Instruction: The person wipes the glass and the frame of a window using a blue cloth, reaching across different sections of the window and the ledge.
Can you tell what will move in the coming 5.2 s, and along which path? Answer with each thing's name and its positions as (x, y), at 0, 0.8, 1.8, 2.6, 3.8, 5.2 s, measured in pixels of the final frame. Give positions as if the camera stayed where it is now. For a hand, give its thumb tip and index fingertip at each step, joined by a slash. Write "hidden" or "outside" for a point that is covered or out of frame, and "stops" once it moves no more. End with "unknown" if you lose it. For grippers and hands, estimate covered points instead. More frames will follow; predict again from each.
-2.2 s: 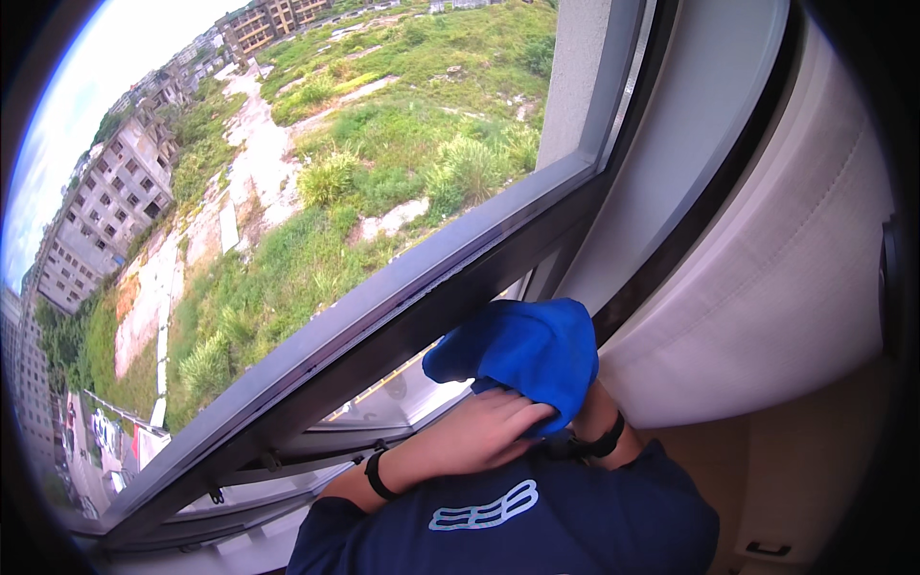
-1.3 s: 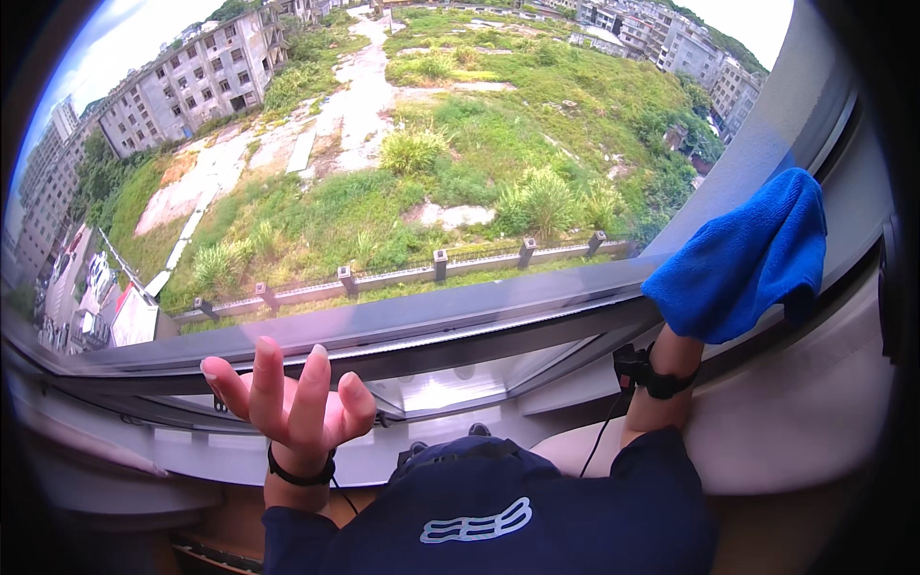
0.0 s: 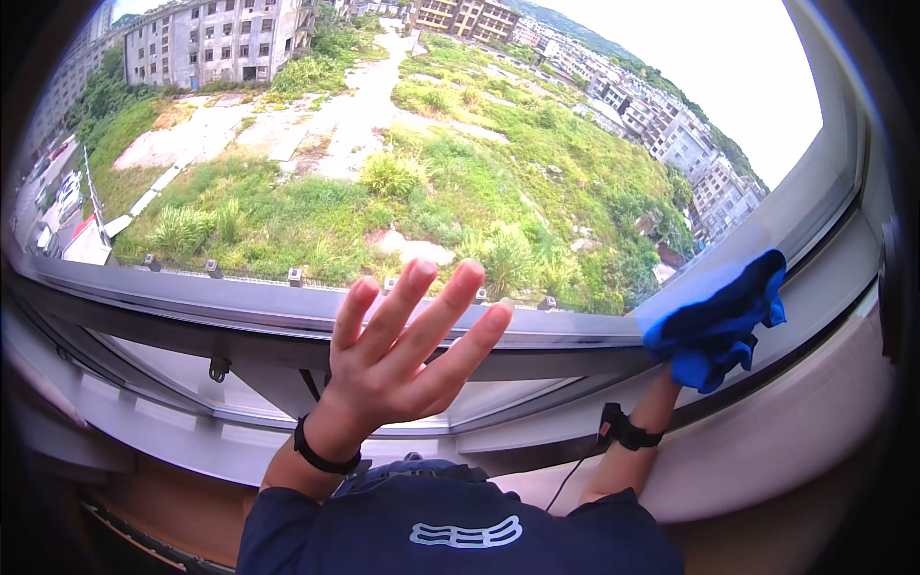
blue cloth: (716, 322) (727, 342) (714, 306) (618, 337) (694, 322) (782, 241)
left hand: (452, 341)/(492, 304) (431, 370)/(470, 331) (457, 319)/(447, 241) (453, 331)/(414, 235) (457, 349)/(439, 262) (474, 319)/(511, 256)
right hand: (730, 324)/(730, 286) (728, 335)/(734, 316) (765, 308)/(789, 307) (577, 363)/(603, 312) (726, 300)/(726, 297) (796, 199)/(816, 186)

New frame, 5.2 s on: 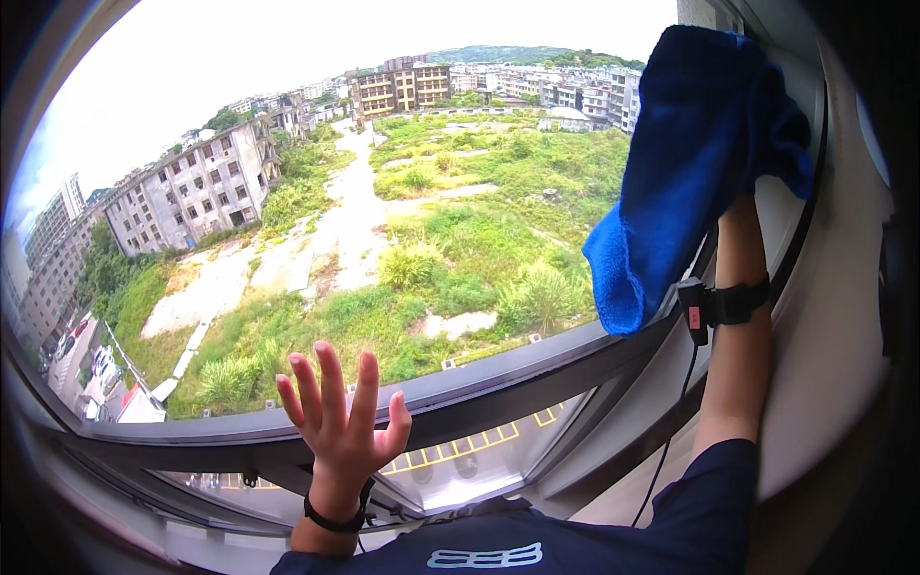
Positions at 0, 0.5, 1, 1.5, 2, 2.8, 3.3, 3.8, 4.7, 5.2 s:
blue cloth: (690, 158) (392, 267) (578, 218) (651, 178) (465, 185) (435, 257) (578, 163) (366, 349) (677, 235) (588, 391)
left hand: (385, 400)/(365, 351) (389, 406)/(341, 359) (405, 407)/(378, 360) (404, 405)/(390, 361) (391, 412)/(363, 364) (386, 448)/(322, 396) (307, 453)/(285, 425) (247, 459)/(211, 437) (271, 462)/(199, 443) (209, 464)/(166, 434)
right hand: (673, 104)/(693, 70) (432, 305)/(419, 209) (517, 285)/(519, 250) (654, 102)/(661, 82) (565, 24)/outside (393, 392)/(348, 328) (562, 72)/(567, 19) (427, 333)/(388, 295) (695, 141)/(702, 124) (633, 342)/(648, 321)

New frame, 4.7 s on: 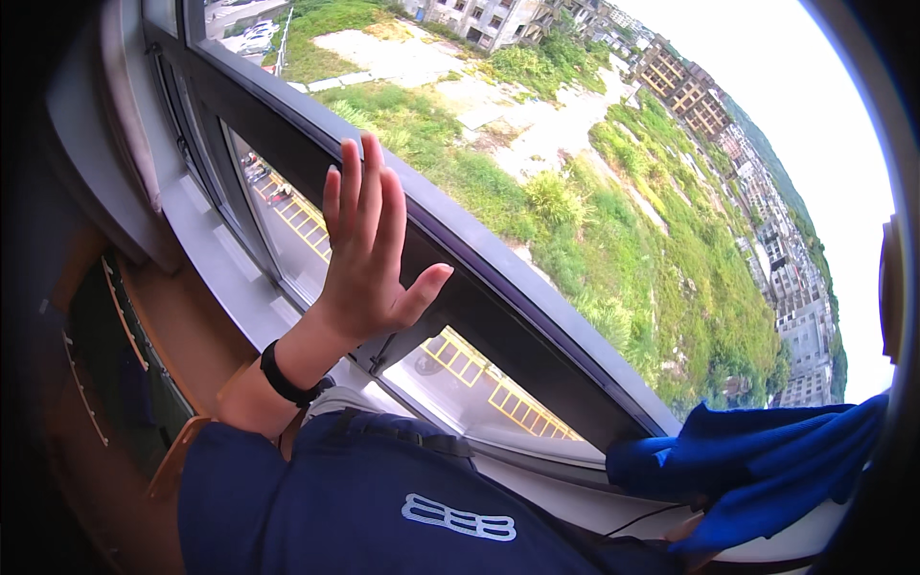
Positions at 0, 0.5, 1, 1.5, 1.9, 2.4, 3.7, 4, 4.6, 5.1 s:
blue cloth: (762, 463) (641, 479) (494, 223) (681, 447) (393, 187) (534, 345) (332, 152) (496, 322) (316, 155) (431, 217)
left hand: (451, 271)/(405, 163) (361, 187)/(368, 107) (299, 119)/(304, 51) (288, 105)/(293, 47) (271, 84)/(268, 34) (281, 100)/(281, 46) (265, 102)/(275, 44) (275, 107)/(274, 46) (280, 103)/(268, 45) (284, 96)/(284, 49)
right hand: (831, 442)/(841, 440) (700, 491)/(714, 489) (596, 310)/(617, 254) (723, 401)/(753, 404) (368, 183)/(393, 145) (587, 317)/(645, 328) (331, 145)/(363, 117) (536, 347)/(593, 353) (357, 168)/(405, 136) (410, 183)/(445, 162)

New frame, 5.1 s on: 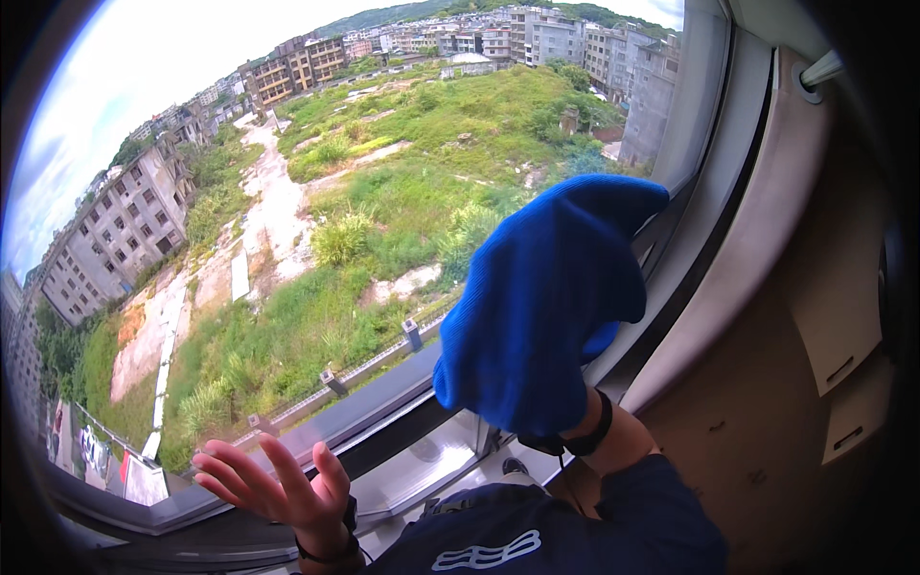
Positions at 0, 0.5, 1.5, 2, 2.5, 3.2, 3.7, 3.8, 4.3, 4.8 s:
blue cloth: (543, 305) (609, 295) (614, 240) (581, 210) (343, 269) (606, 21) (596, 70) (649, 130) (304, 266) (664, 67)
left hand: (312, 449)/(260, 429) (328, 454)/(291, 427) (351, 457)/(295, 421) (345, 446)/(303, 408) (346, 455)/(287, 404) (338, 428)/(299, 379) (343, 428)/(313, 378) (352, 422)/(330, 362) (357, 425)/(309, 369) (343, 418)/(311, 360)
right hand: (502, 317)/(474, 282) (618, 216)/(641, 171) (612, 242)/(609, 198) (610, 129)/(584, 61) (328, 342)/(295, 288) outside outside outside (249, 143)/(218, 87) outside

